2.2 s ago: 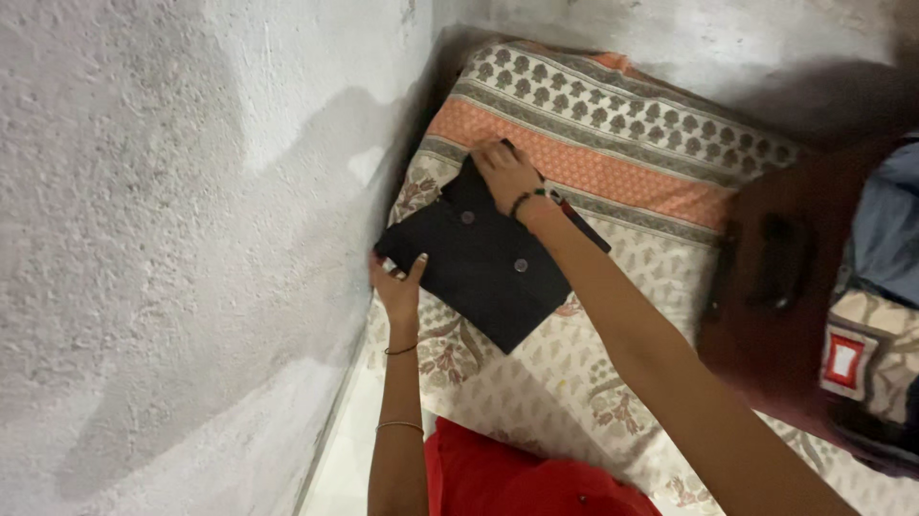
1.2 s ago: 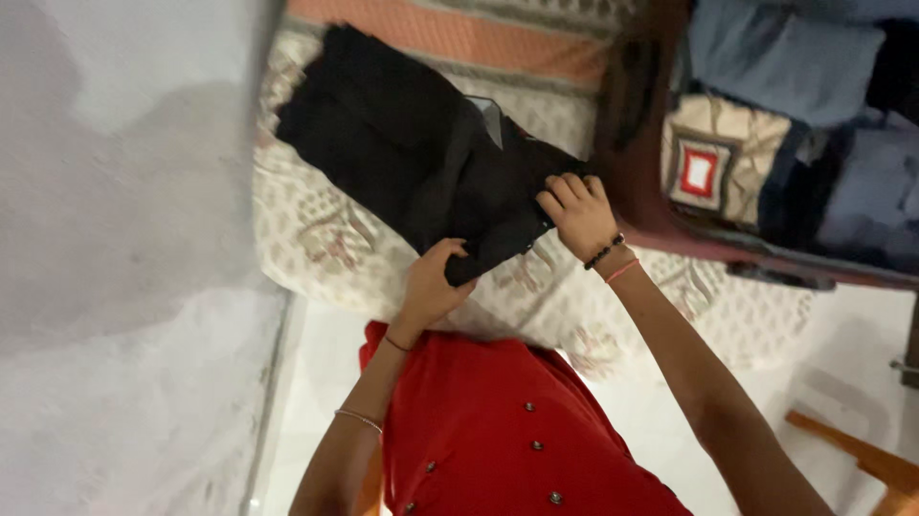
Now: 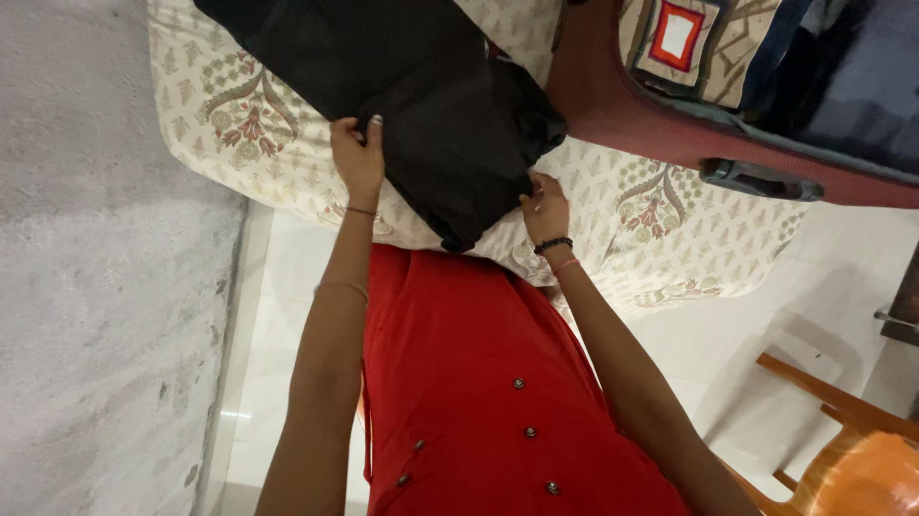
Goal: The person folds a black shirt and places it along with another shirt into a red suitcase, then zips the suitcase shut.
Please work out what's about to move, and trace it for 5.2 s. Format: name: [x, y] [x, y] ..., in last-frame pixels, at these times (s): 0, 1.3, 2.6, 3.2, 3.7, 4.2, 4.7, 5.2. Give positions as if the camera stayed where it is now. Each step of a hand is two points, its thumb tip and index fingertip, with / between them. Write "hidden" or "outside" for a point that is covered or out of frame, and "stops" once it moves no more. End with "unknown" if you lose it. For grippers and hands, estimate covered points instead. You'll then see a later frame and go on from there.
black buttoned shirt: [416, 93] [394, 69] [367, 49] [313, 41] [265, 17] [260, 28] [255, 6] [266, 19]
left hand: [379, 104]/[358, 110] [430, 142]/[433, 138] [444, 138]/[450, 98] [415, 126]/[404, 65] [277, 101]/[283, 91] [197, 57]/[146, 57] [177, 5]/[154, 2] outside
right hand: [524, 198]/[532, 178] [535, 168]/[529, 154] [494, 195]/[510, 199] [435, 111]/[423, 101] outside outside outside outside

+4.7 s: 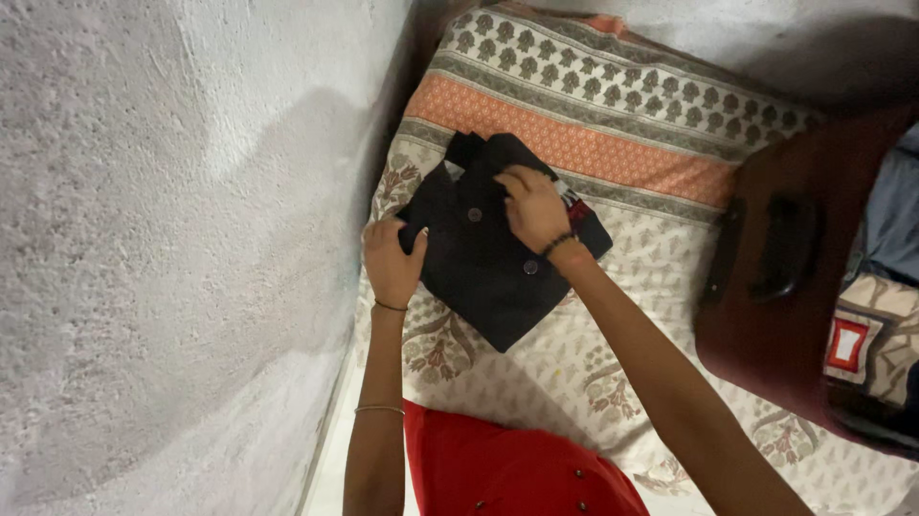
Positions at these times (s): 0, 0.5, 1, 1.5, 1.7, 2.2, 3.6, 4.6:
black buttoned shirt: [495, 247] [494, 246] [489, 251] [492, 250] [491, 249] [492, 249] [566, 377] [552, 357]
left hand: [425, 232]/[403, 223] [459, 226]/[430, 184] [446, 226]/[440, 218] [411, 230]/[381, 222] [414, 239]/[389, 229] [405, 242]/[388, 233] [509, 396]/[480, 364] [487, 397]/[460, 376]
right hand: [508, 202]/[499, 178] [484, 196]/[469, 181] [488, 172]/[494, 140] [493, 159]/[501, 133] [490, 157]/[500, 143] [509, 150]/[511, 130] [612, 447]/[627, 429] [593, 451]/[601, 452]

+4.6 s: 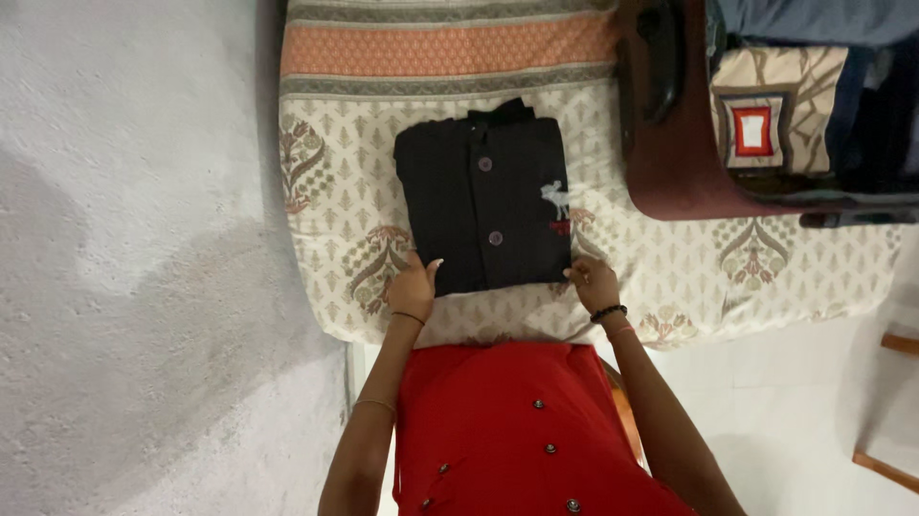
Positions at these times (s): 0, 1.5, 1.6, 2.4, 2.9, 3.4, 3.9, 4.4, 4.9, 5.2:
left hand: [439, 257]/[413, 253] [441, 126]/[444, 116] [443, 125]/[445, 117] [444, 160]/[446, 131] [468, 134]/[466, 122] [470, 123]/[462, 126] [473, 116]/[456, 134] [420, 118]/[400, 117] [409, 156]/[386, 156] [419, 207]/[396, 211]
right hand: [566, 270]/[574, 269] [485, 128]/[468, 116] [479, 123]/[472, 123] [543, 177]/[554, 145] [487, 137]/[485, 121] [485, 137]/[491, 132] [500, 129]/[504, 105] [491, 189]/[493, 148] [500, 158]/[516, 116] [537, 204]/[570, 175]

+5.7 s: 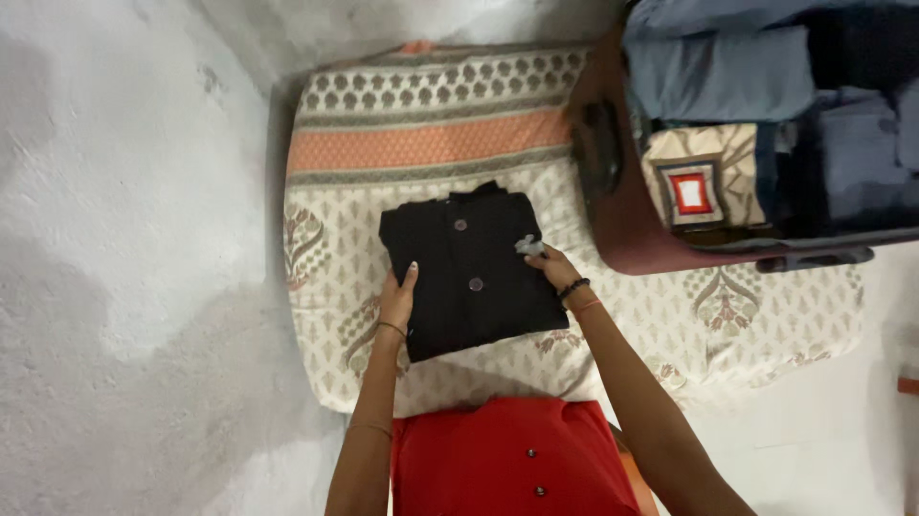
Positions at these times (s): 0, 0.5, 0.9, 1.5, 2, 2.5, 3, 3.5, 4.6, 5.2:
black buttoned shirt: [468, 269] [532, 223] [742, 155] [820, 93] [708, 114] [708, 80] [703, 81] [683, 96] [674, 72] [674, 72]
left hand: [414, 260]/[407, 253] [459, 226]/[455, 213] [693, 129]/[671, 111] [771, 57]/[736, 48] [667, 81]/[636, 65] [663, 28]/[622, 20] [726, 19]/outside [694, 47]/[668, 13] [664, 174]/[692, 91] [624, 156]/[661, 110]
right hand: [523, 256]/[518, 245] [620, 210]/[615, 190] [862, 139]/[852, 125] outside [796, 82]/[770, 98] [790, 57]/[789, 34] [728, 34]/outside [706, 51]/[714, 13] [730, 171]/[722, 106] [745, 152]/[713, 115]

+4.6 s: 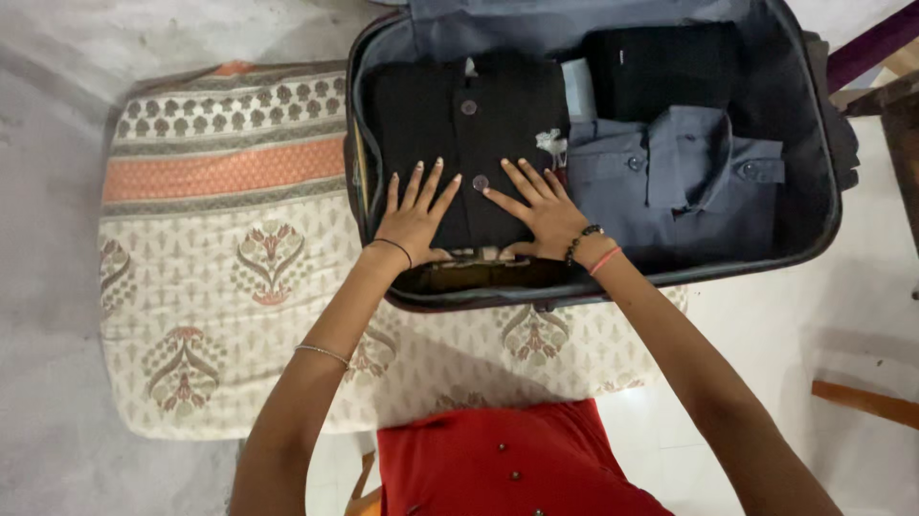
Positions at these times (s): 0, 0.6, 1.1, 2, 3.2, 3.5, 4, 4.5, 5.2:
blue-gray collared shirt: [675, 183] [675, 183] [675, 183] [679, 161] [676, 160] [669, 160] [688, 163] [689, 164] [680, 159]
left hand: [447, 260]/[459, 177] [417, 237]/[443, 191] [410, 242]/[433, 190] [589, 228]/[553, 240] [634, 177]/[590, 173] [603, 179]/[566, 173] [613, 184]/[572, 174] [672, 199]/[640, 156] [621, 146]/[569, 121]
right hand: [509, 255]/[487, 192] [536, 228]/[485, 199] [525, 247]/[479, 203] [694, 197]/[686, 158] [738, 152]/[751, 117] [737, 153]/[745, 122] [770, 154]/[774, 112] [739, 163]/[757, 124] [744, 157]/[767, 107]

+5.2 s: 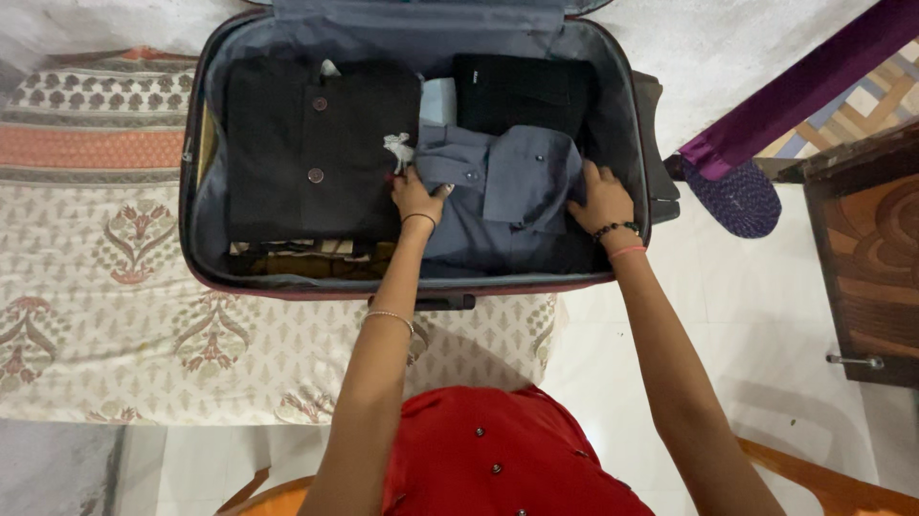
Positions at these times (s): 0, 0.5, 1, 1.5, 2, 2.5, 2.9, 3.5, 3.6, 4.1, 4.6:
blue-gray collared shirt: [505, 196] [511, 194] [516, 192] [522, 191] [515, 190] [503, 170] [497, 224] [500, 219] [495, 225] [499, 249] [499, 249]
left hand: [456, 178]/[409, 149] [457, 198]/[436, 154] [480, 201]/[449, 173] [490, 224]/[464, 183] [467, 205]/[446, 192] [419, 147]/[394, 139] [428, 218]/[401, 187] [426, 209]/[391, 172] [426, 213]/[383, 173] [445, 234]/[424, 186] [429, 196]/[411, 160]
right hand: [572, 204]/[588, 161] [575, 215]/[589, 171] [584, 219]/[590, 177] [590, 216]/[595, 174] [584, 198]/[607, 174] [598, 162]/[615, 118] [596, 217]/[577, 182] [611, 220]/[588, 193] [599, 223]/[578, 197] outside unknown

